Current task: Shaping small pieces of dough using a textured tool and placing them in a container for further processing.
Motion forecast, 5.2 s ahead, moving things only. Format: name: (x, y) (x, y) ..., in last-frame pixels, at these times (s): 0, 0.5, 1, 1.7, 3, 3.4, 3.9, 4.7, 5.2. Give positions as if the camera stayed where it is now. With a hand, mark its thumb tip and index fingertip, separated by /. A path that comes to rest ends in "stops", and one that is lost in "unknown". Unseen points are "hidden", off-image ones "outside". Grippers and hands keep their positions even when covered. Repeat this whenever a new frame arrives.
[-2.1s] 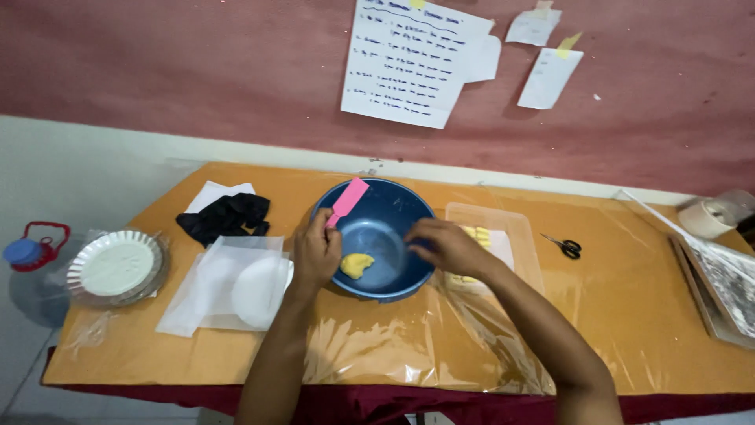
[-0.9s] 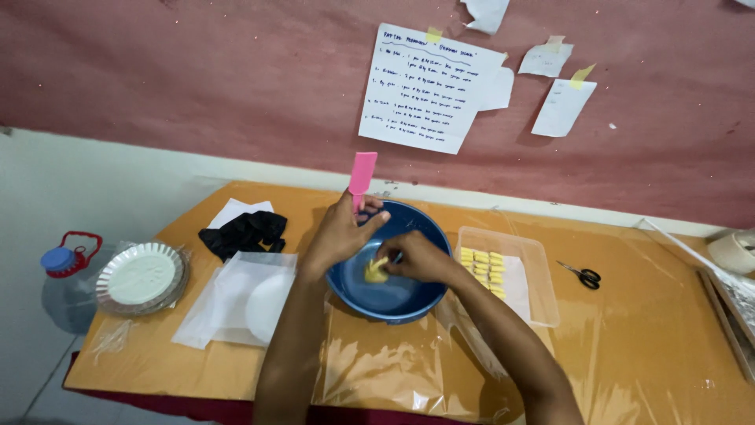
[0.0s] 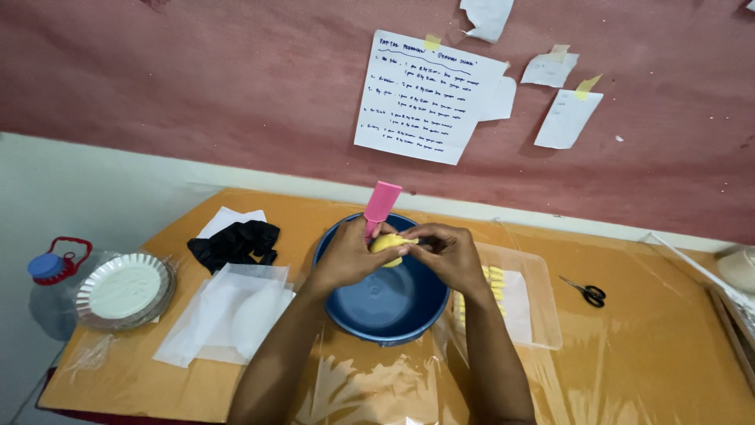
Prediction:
pink ridged paddle: (381, 205) (379, 205) (344, 191) (398, 238) (414, 245) (414, 249) (416, 255) (416, 243) (418, 243)
large yellow dough lump: (389, 248) (386, 249) (357, 238) (406, 303) stops
small yellow dough piece: hidden (416, 242) (459, 222) (415, 240) (414, 244) (414, 250) (411, 258) (417, 245) (417, 247)
left hand: (406, 252)/(381, 243) (398, 254)/(371, 243) (364, 239)/(340, 232) (398, 269)/(374, 274) (410, 271)/(386, 284) (408, 278)/(384, 285) (409, 283)/(386, 291) (399, 265)/(417, 226) (399, 262)/(420, 231)
right hand: (405, 247)/(405, 236) (406, 248)/(409, 239) (450, 225)/(459, 218) (408, 248)/(411, 236) (412, 238)/(398, 252) (419, 242)/(401, 255) (408, 242)/(396, 262) (421, 261)/(430, 210) (420, 254)/(428, 216)

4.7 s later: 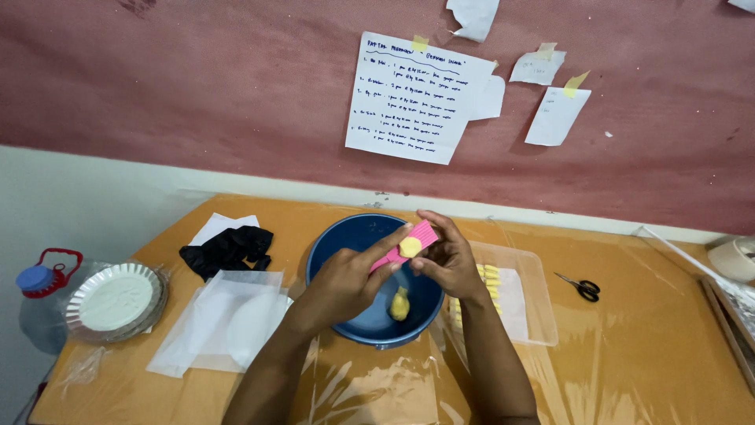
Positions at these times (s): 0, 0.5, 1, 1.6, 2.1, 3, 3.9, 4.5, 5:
left hand: (392, 267)/(409, 228) (392, 265)/(412, 233) (392, 265)/(409, 240) (397, 273)/(399, 265) (395, 274)/(400, 266) (394, 282)/(398, 270) (391, 274)/(393, 260) (390, 271)/(390, 261) (390, 261)/(390, 253)
right hand: (414, 262)/(422, 210) (413, 255)/(421, 217) (414, 253)/(419, 221) (433, 238)/(413, 254) (426, 241)/(422, 269) (416, 247)/(404, 270) (416, 245)/(406, 269) (399, 250)/(406, 274) (408, 252)/(407, 265)

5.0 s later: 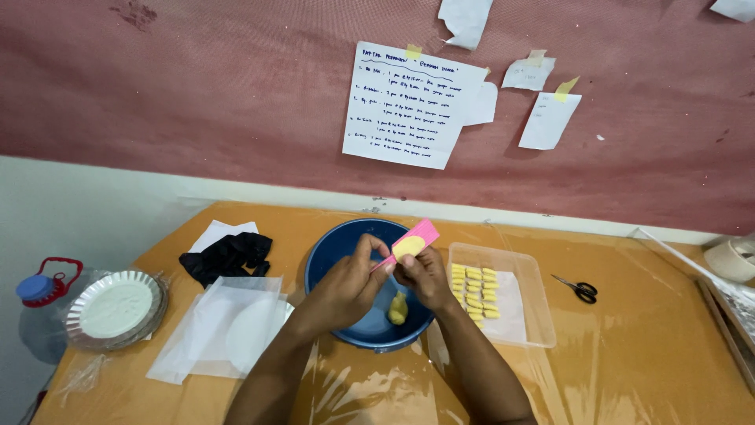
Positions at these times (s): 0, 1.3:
pink ridged paddle: (409, 244) (427, 219)
small yellow dough piece: (409, 247) (427, 221)
left hand: (385, 265)/(386, 257) (412, 267)/(396, 245)
right hand: (404, 255)/(404, 269) (421, 234)/(415, 238)

